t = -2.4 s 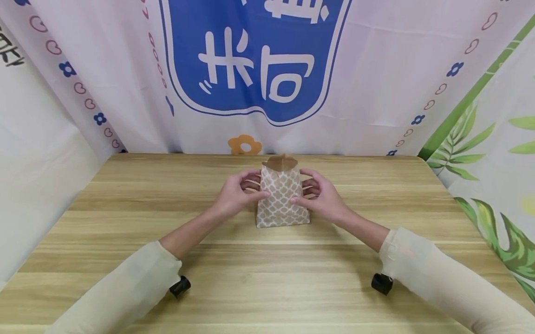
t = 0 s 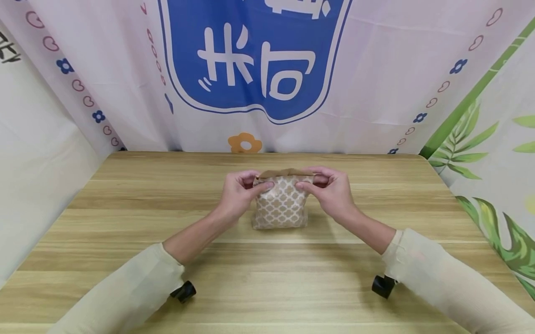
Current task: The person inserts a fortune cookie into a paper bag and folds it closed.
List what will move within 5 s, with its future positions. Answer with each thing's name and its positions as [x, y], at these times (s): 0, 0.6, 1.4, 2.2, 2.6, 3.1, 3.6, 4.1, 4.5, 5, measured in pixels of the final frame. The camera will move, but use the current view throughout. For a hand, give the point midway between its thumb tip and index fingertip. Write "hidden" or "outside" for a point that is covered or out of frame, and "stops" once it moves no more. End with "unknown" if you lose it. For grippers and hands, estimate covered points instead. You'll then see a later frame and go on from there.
beige and white patterned paper bag: [281, 201] [280, 209] [281, 211] [284, 217] [285, 217] [285, 216] [282, 215] [281, 216] [280, 211] [279, 210]

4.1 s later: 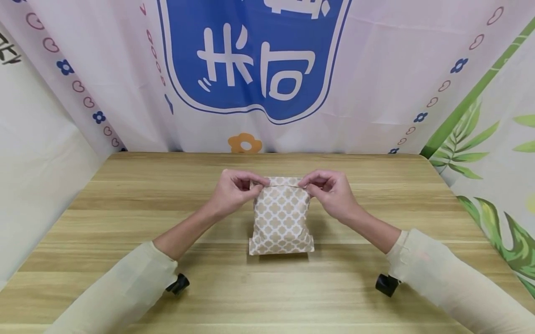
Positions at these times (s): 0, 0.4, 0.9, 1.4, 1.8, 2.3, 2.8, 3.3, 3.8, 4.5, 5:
left hand: [257, 186] [259, 181] [259, 184] [269, 183] [277, 183] [283, 182] [285, 183] [278, 186] [265, 186] [259, 184] [258, 187]

